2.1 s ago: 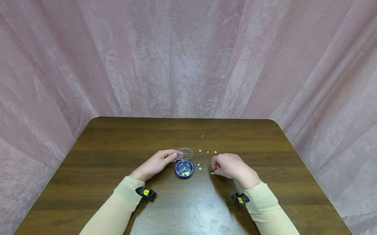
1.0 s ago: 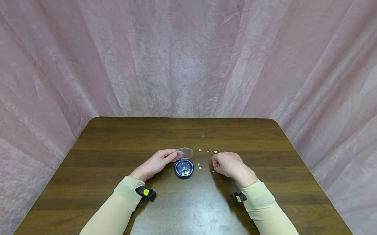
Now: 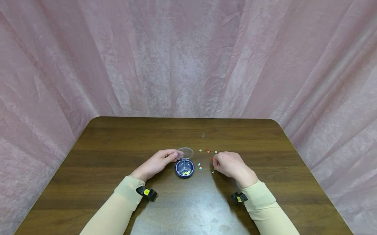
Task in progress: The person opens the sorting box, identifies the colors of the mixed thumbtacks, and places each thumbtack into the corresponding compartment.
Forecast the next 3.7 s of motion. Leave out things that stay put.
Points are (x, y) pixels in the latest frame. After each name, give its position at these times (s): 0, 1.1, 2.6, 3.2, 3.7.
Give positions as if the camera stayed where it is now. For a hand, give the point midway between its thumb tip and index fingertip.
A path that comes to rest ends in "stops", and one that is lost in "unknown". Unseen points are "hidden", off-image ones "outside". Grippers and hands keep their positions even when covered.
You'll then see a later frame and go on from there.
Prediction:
green thumbtack: (214, 170) (213, 146) (186, 172) stops
right hand: (217, 165) (211, 149) (187, 169) (198, 158) unknown

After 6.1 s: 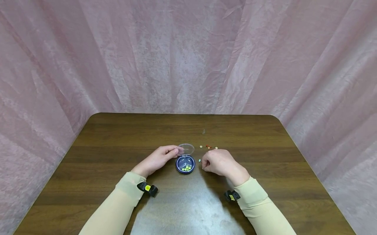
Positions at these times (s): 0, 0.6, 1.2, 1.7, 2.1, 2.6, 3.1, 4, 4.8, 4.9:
light blue thumbtack: hidden hidden (202, 164) (194, 152) (203, 140) (211, 138) hidden hidden (189, 162) (189, 162)
right hand: (205, 167) (205, 167) (204, 164) (194, 153) (201, 143) (208, 143) unknown

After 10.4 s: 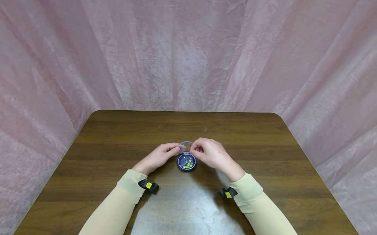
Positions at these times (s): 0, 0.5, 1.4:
red thumbtack: (190, 152) (187, 155) (182, 160)
right hand: (190, 152) (183, 156) (200, 150)

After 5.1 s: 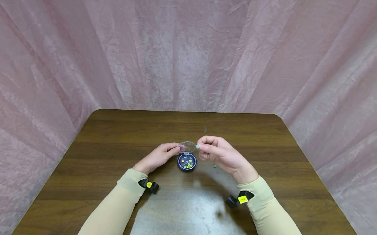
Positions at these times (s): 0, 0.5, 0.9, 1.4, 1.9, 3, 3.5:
light blue thumbtack: hidden (202, 145) (195, 147) (197, 152) (198, 155) (192, 162) (192, 162)

